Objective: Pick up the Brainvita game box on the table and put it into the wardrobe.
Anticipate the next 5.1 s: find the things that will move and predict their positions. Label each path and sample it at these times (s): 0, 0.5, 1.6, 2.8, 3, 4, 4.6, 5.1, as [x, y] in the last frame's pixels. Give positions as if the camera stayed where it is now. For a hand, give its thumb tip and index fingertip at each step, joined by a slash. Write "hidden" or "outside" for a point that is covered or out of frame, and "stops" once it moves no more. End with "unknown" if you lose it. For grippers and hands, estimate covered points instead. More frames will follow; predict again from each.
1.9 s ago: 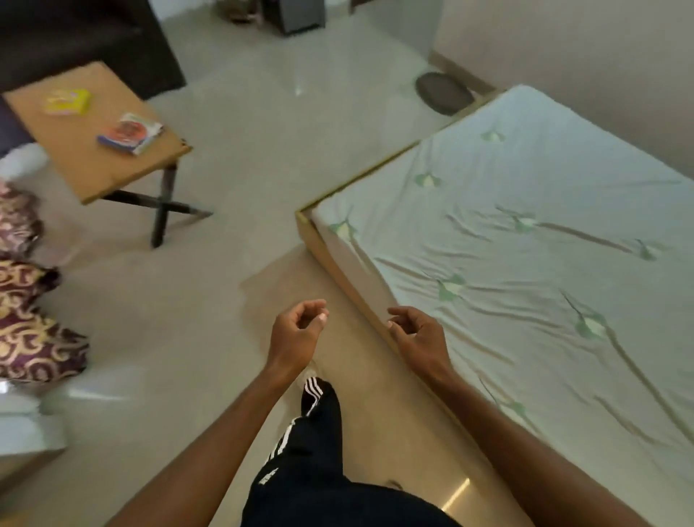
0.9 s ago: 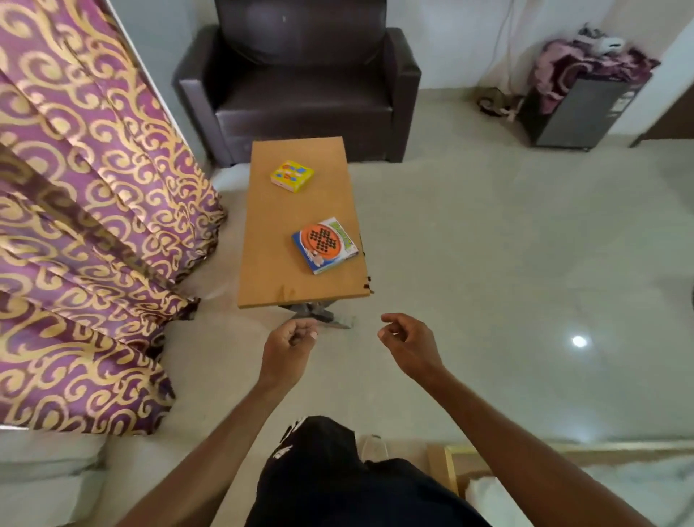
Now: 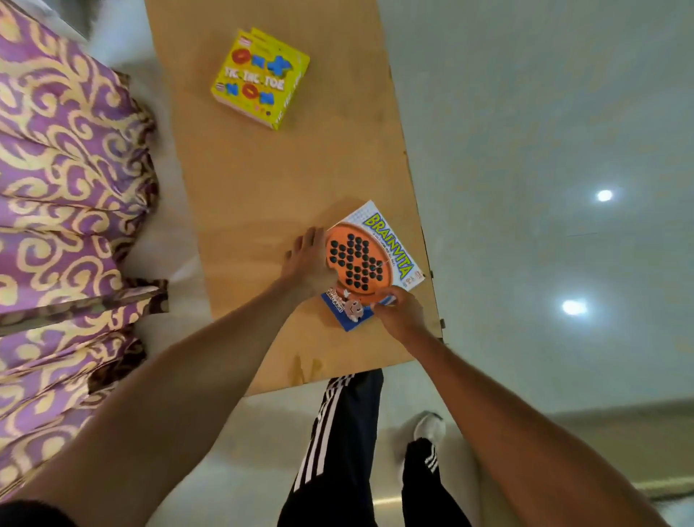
Brainvita game box: [363, 264] [359, 285] outside outside outside outside outside hidden
left hand: [336, 272]/[325, 237] [345, 316]/[333, 290] outside outside outside outside outside outside
right hand: [374, 306]/[377, 299] [390, 301]/[388, 269] outside outside outside outside outside outside

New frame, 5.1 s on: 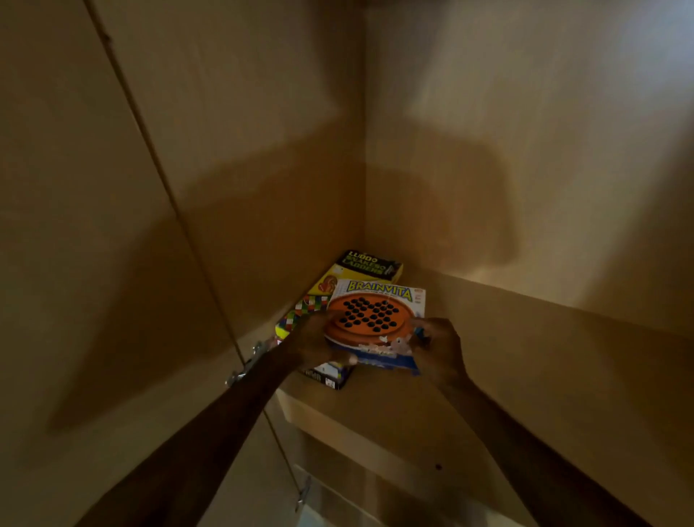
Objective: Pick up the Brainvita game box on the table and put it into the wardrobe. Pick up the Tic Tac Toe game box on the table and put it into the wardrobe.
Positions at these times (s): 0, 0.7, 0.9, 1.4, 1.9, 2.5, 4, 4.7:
Brainvita game box: [374, 321] [345, 293] stops
left hand: [354, 356]/[350, 320] [311, 325]/[315, 305] [318, 328]/[317, 313] outside unknown
right hand: [416, 337]/[410, 325] [373, 332]/[367, 306] [378, 337]/[372, 317] [317, 508]/[303, 491] outside unknown

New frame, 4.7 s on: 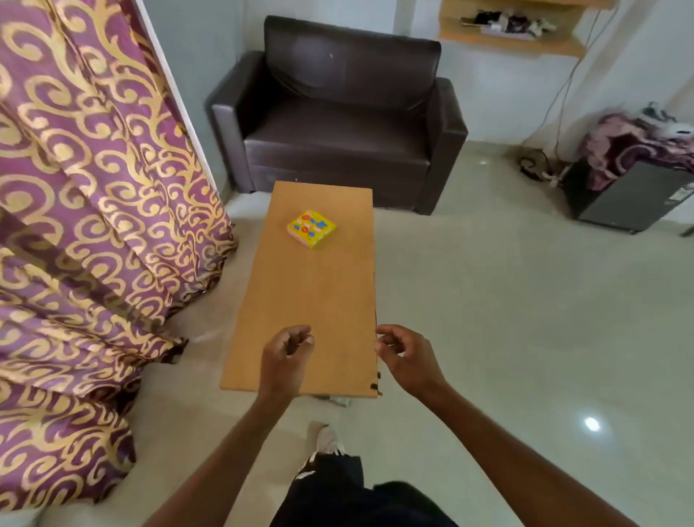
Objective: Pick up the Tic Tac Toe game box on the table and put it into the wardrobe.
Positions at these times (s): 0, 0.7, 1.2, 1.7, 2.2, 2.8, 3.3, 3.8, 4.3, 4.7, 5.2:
yellow Tic Tac Toe box: [311, 227] [311, 227] [316, 230] [326, 243] [330, 340] outside hidden hidden hidden hidden hidden
left hand: [309, 342]/[311, 331] [303, 222]/[295, 221] [307, 224]/[294, 224] [330, 244]/[317, 247] [358, 354]/[317, 352] outside unknown
right hand: [378, 344]/[373, 331] [327, 221]/[324, 218] [328, 229]/[320, 226] [342, 232]/[328, 229] [357, 319]/[327, 317] outside unknown

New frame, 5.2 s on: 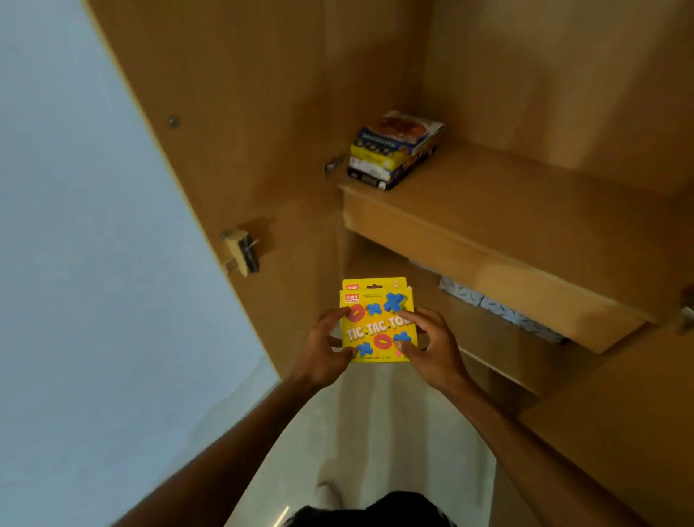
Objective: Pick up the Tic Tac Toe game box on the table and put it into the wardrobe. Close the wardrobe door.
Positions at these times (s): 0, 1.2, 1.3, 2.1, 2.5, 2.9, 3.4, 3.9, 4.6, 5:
yellow Tic Tac Toe box: [377, 321] [405, 119] [402, 118] [392, 117] stops
wooden wardrobe door with keyhole: [618, 435] [618, 435] [618, 435] [618, 435] [618, 435] [618, 435] [618, 435] [618, 435] outside [652, 202]
left hand: [352, 354]/[350, 312] [391, 126]/[390, 118] [380, 126]/[387, 120] [381, 134]/[379, 127] [387, 194]/[388, 187] [379, 245]/[384, 236] [450, 377]/[459, 365] outside outside [482, 309]/[502, 278]
right hand: [397, 344]/[399, 314] [418, 130]/[413, 124] [413, 128]/[406, 122] [416, 126]/[409, 117] [423, 189]/[418, 180] [421, 250]/[421, 236] [536, 417]/[537, 394] outside outside [518, 310]/[533, 313]

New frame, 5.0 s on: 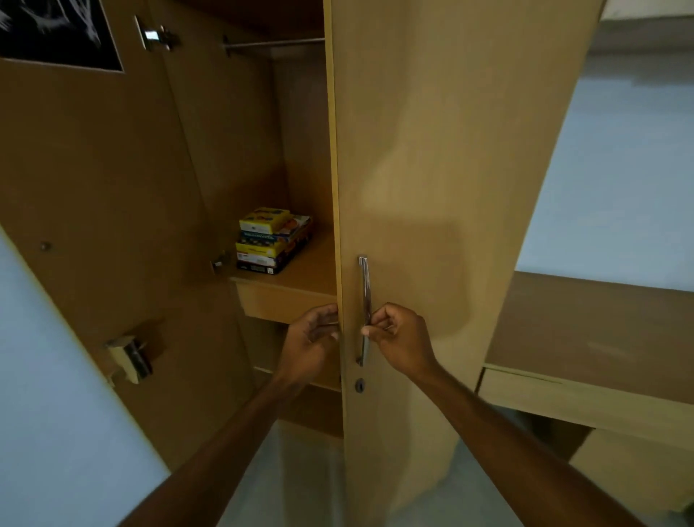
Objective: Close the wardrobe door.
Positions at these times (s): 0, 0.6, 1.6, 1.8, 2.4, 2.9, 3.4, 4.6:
wooden wardrobe door with keyhole: [434, 244] [425, 208] [424, 200] [353, 290] stops
wooden wardrobe door with latch: [125, 239] [125, 239] [125, 239] [125, 239] [54, 219] [8, 223] [119, 220] [254, 168]
left hand: [338, 337]/[342, 310] [322, 259]/[331, 243] [326, 260]/[328, 243] [296, 291]/[296, 275] [89, 335]/[71, 324] [57, 308]/[67, 293] [163, 286]/[164, 279] [316, 229]/[316, 230]
right hand: [362, 331]/[371, 329] [335, 258]/[340, 258] [343, 255]/[343, 251] [324, 282]/[326, 276] [147, 329]/[148, 322] [113, 315]/[126, 302] [171, 306]/[196, 289] [325, 237]/[360, 210]

